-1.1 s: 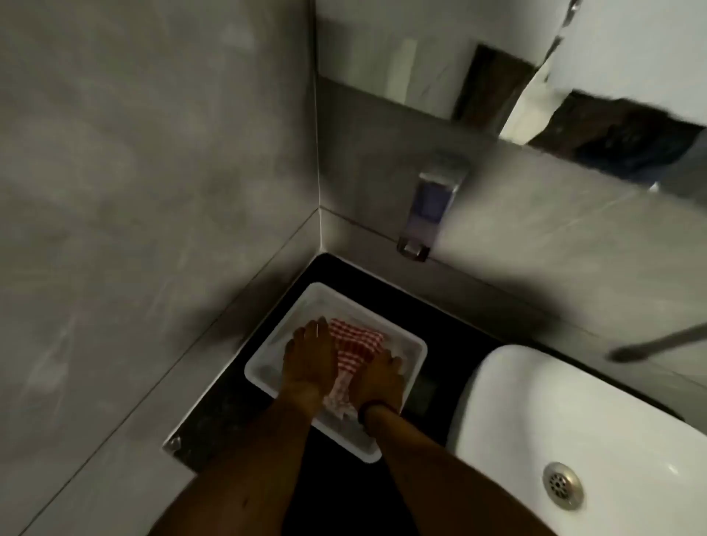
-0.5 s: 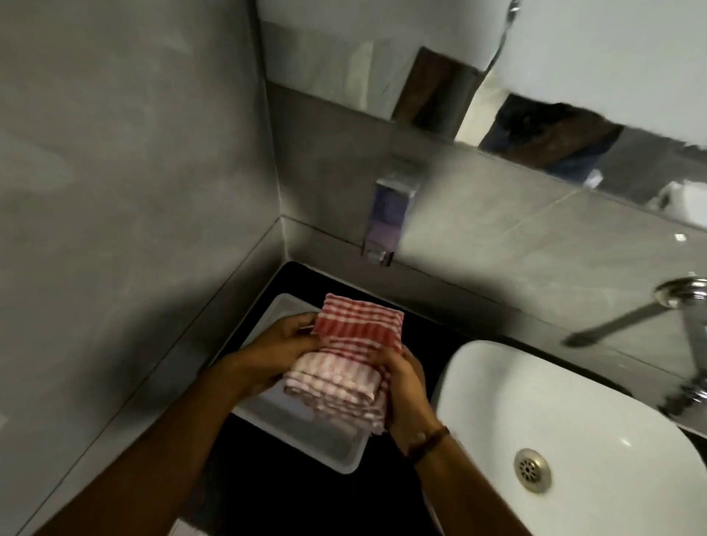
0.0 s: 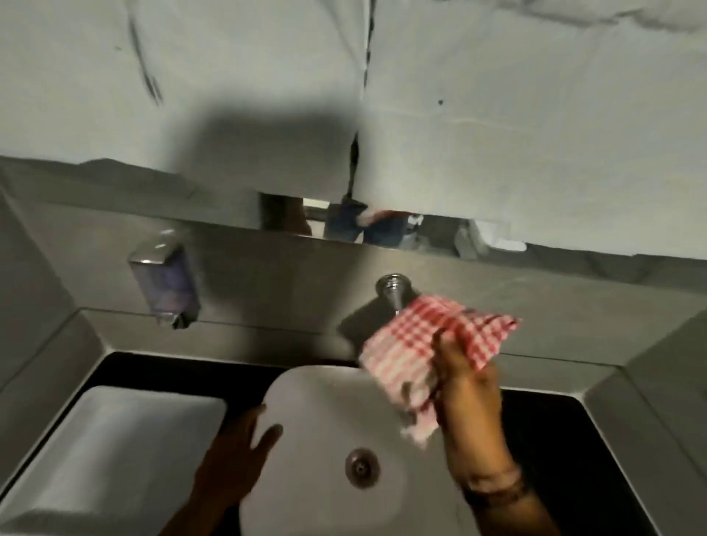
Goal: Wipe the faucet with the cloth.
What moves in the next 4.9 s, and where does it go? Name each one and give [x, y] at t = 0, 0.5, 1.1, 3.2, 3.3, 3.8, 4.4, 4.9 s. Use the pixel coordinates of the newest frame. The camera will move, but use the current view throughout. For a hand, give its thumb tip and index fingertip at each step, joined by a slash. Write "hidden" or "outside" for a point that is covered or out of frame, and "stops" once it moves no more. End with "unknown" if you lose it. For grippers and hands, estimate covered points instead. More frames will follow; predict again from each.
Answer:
red and white checkered cloth: [425, 354] [420, 284] [417, 274] [380, 295] [387, 293] [386, 304] [385, 305] [393, 417]
left hand: [283, 424]/[271, 410] [304, 443]/[263, 407] [301, 432]/[262, 403] [305, 424]/[268, 400] [309, 433]/[266, 402] [303, 435]/[257, 405] [299, 435]/[256, 412] [315, 408]/[291, 405]
right hand: [439, 335]/[431, 328] [390, 281]/[395, 294] [399, 287]/[396, 302] [374, 302]/[399, 276] [375, 308]/[402, 290] [386, 305]/[396, 309] [386, 291]/[393, 303] [434, 388]/[390, 382]

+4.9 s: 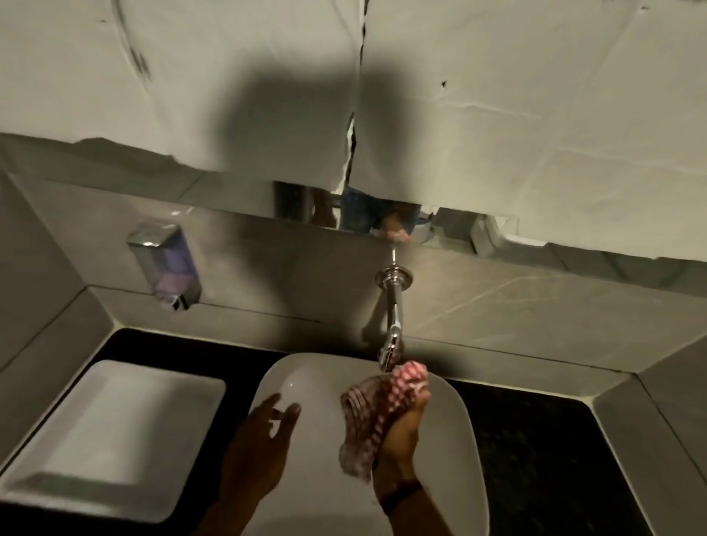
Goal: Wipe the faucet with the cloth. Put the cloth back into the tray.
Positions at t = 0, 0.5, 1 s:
red and white checkered cloth: [378, 414] [178, 478] [123, 439]
left hand: [298, 401]/[277, 396] [144, 477]/[162, 438] [103, 426]/[103, 425]
right hand: [421, 387]/[377, 378] [205, 450]/[199, 440] [141, 408]/[191, 385]

